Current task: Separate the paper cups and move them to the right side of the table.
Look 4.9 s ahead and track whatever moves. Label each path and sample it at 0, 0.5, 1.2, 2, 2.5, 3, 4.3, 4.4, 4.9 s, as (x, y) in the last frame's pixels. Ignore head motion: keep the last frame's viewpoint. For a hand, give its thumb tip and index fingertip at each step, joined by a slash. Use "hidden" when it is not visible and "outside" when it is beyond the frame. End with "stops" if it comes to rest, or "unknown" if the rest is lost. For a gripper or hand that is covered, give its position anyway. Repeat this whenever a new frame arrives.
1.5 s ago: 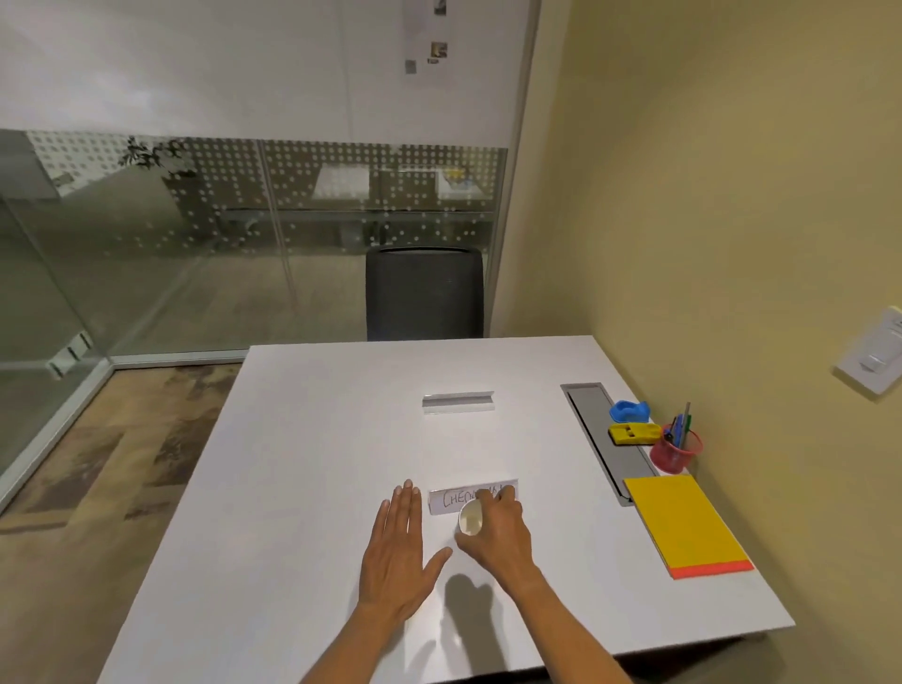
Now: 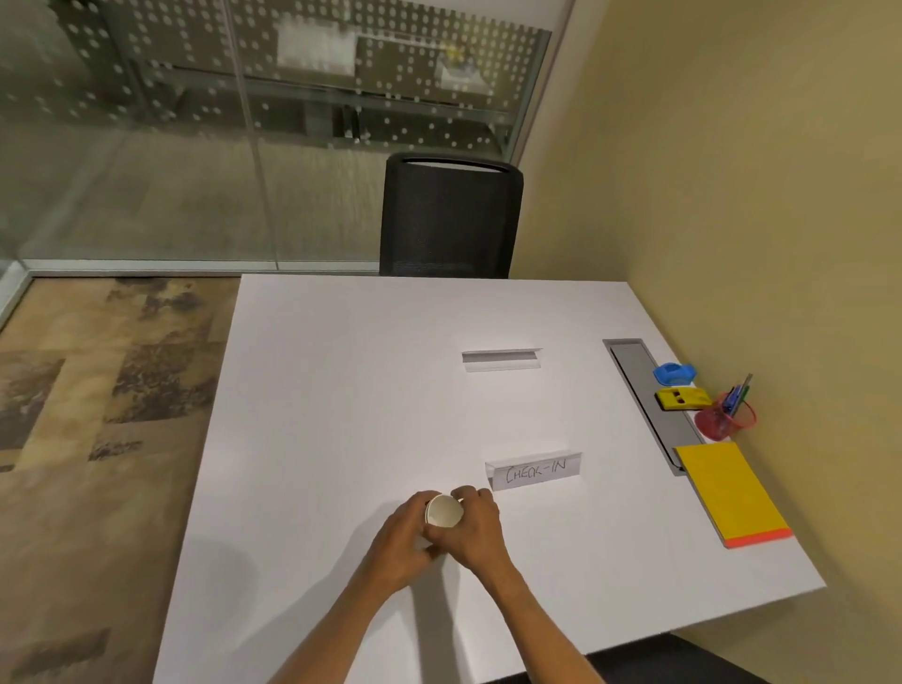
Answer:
white paper cup: (444, 512) (462, 504) (462, 479) (530, 503) (518, 512) (508, 510) (584, 350) (585, 345) (576, 342)
white paper cup: (440, 519) (451, 516) (441, 499) (433, 468) (432, 468) (434, 469) stops
left hand: (446, 551)/(443, 509) (461, 541)/(458, 500) (455, 528)/(443, 482) (450, 497)/(429, 457) (452, 493)/(426, 457) (454, 496)/(425, 452) (429, 516)/(394, 463) (429, 514)/(392, 466) (419, 482)/(395, 478)
right hand: (423, 526)/(451, 497) (443, 521)/(466, 488) (447, 494)/(462, 465) (511, 513)/(532, 493) (499, 518)/(522, 498) (488, 515)/(512, 493) (570, 351)/(593, 356) (569, 344)/(592, 350) (563, 344)/(585, 348)

